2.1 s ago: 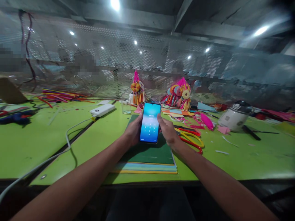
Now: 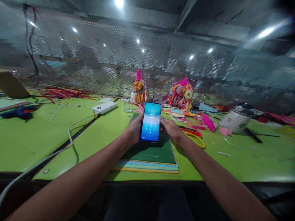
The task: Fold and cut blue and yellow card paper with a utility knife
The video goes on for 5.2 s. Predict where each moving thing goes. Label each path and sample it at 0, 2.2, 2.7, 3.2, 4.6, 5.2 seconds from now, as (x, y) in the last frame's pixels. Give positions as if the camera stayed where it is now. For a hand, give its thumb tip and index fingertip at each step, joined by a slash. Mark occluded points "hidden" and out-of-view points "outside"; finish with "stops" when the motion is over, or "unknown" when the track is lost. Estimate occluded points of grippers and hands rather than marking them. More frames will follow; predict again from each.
black smartphone: (151, 122) hidden hidden (157, 105) stops
left hand: (146, 111)/(157, 115) (158, 135)/(158, 139) (160, 140)/(158, 144) (160, 135)/(157, 142) (148, 148)/(149, 145) (146, 119)/(146, 122)

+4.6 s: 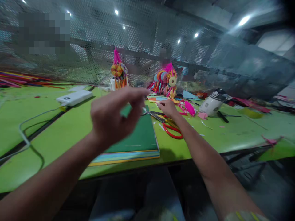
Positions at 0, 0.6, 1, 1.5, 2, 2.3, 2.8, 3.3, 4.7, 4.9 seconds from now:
white tape roll: (143, 111) (137, 110) (140, 110) (155, 108) (157, 111) stops
red-handled scissors: (166, 125) (166, 118) (167, 118) (179, 116) (176, 122) stops
yellow-handled scissors: (171, 125) (174, 123) (176, 124) (184, 121) (187, 125) stops
dark green paper sheet: (137, 133) (137, 133) (137, 133) (137, 133) (137, 133) (137, 133) (127, 121) (119, 126) hidden (114, 125)
yellow paper sheet: hidden hidden hidden hidden hidden hidden (130, 132) (131, 126) (130, 121) (131, 122)
left hand: (131, 139)/(132, 136) (128, 110)/(128, 113) (130, 112)/(129, 115) (128, 114)/(130, 115) (128, 116)/(130, 115) (130, 118)/(132, 114) (137, 116)/(133, 122) (129, 127)/(126, 130) unknown
right hand: (159, 104)/(160, 110) (140, 118)/(138, 114) (142, 114)/(143, 116) (158, 112)/(158, 113) (145, 128)/(139, 122) (141, 156)/(136, 139) (140, 126)/(141, 130) (139, 108)/(141, 105) (143, 115)/(145, 114) (143, 151)/(135, 142)

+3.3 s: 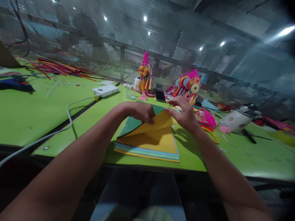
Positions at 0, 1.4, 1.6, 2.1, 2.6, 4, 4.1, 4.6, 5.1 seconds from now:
yellow paper sheet: (154, 123) (155, 118) (153, 120) (151, 122) (154, 115) (152, 114) (153, 114) (153, 116) (151, 118)
lavender paper sheet: hidden hidden hidden (149, 137) (153, 128) (155, 125) (155, 126) (156, 126) (159, 127)
right hand: (166, 108)/(167, 106) (168, 116)/(169, 115) (164, 150)/(156, 140) (164, 140)/(161, 141) (163, 121)/(164, 122) (165, 117)/(167, 119) (165, 119)/(167, 120) stops

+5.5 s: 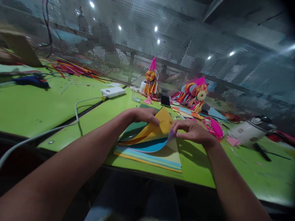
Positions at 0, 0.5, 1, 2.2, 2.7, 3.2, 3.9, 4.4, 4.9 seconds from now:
dark green paper sheet: (136, 128) (136, 128) (138, 128) (139, 128) (141, 130) (140, 129) (152, 116) (157, 124) (158, 123)
yellow paper sheet: (155, 128) (156, 128) (155, 128) (157, 128) (160, 131) (161, 128) (169, 125) (168, 143) hidden
lavender paper sheet: (171, 134) (150, 156) (150, 156) hidden hidden hidden hidden hidden hidden
blue paper sheet: (152, 145) (156, 148) (156, 148) (150, 141) (148, 143) (154, 147) (156, 147) (160, 151) (160, 149)
left hand: (158, 127)/(161, 127) (157, 126)/(161, 126) (157, 126)/(160, 126) (160, 128)/(162, 128) (160, 134)/(159, 131) (156, 133)/(159, 131) (157, 138)/(158, 134) (154, 140)/(158, 139) (149, 139)/(157, 137)
right hand: (175, 135)/(175, 136) (180, 145)/(176, 143) (165, 157)/(164, 148) (167, 139)/(168, 142) (166, 139)/(170, 141) (167, 138)/(169, 142) (170, 142)/(168, 146) (167, 150)/(162, 149) (167, 154)/(163, 156)

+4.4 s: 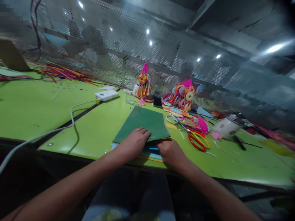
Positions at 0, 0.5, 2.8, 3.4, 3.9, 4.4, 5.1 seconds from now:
dark green paper sheet: (144, 123) (145, 121) (147, 136) stops
blue paper sheet: (152, 147) (151, 145) (222, 98) (154, 104) (155, 122) (151, 121) (148, 123)
left hand: (146, 138)/(150, 137) (142, 137)/(149, 136) (151, 145)/(155, 143) (132, 98)/(132, 96) (146, 121)/(148, 117) (144, 123)/(147, 124) (142, 117)/(146, 115)
right hand: (158, 147)/(154, 146) (158, 150)/(155, 152) outside/(260, 76) (154, 130)/(151, 130) (150, 144)/(148, 142) (159, 135)/(156, 136) (152, 119)/(156, 122)

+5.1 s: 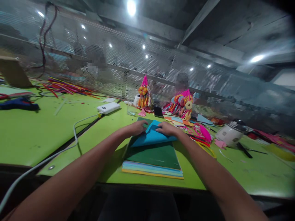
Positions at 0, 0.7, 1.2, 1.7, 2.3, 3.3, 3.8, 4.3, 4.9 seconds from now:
left hand: (146, 129)/(149, 126) (154, 152)/(148, 145) (161, 160)/(152, 143) (165, 164)/(153, 146) (167, 170)/(160, 152) (166, 172)/(160, 156) (166, 171)/(160, 156) (165, 171)/(160, 156) (160, 166)/(157, 154)
right hand: (156, 130)/(160, 133) (153, 126)/(155, 128) stops

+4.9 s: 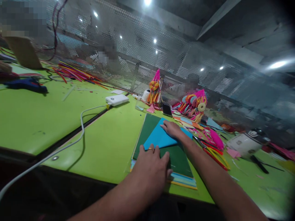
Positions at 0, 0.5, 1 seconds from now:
left hand: (171, 170)/(167, 156) (157, 131)/(160, 129) (159, 131)/(159, 132)

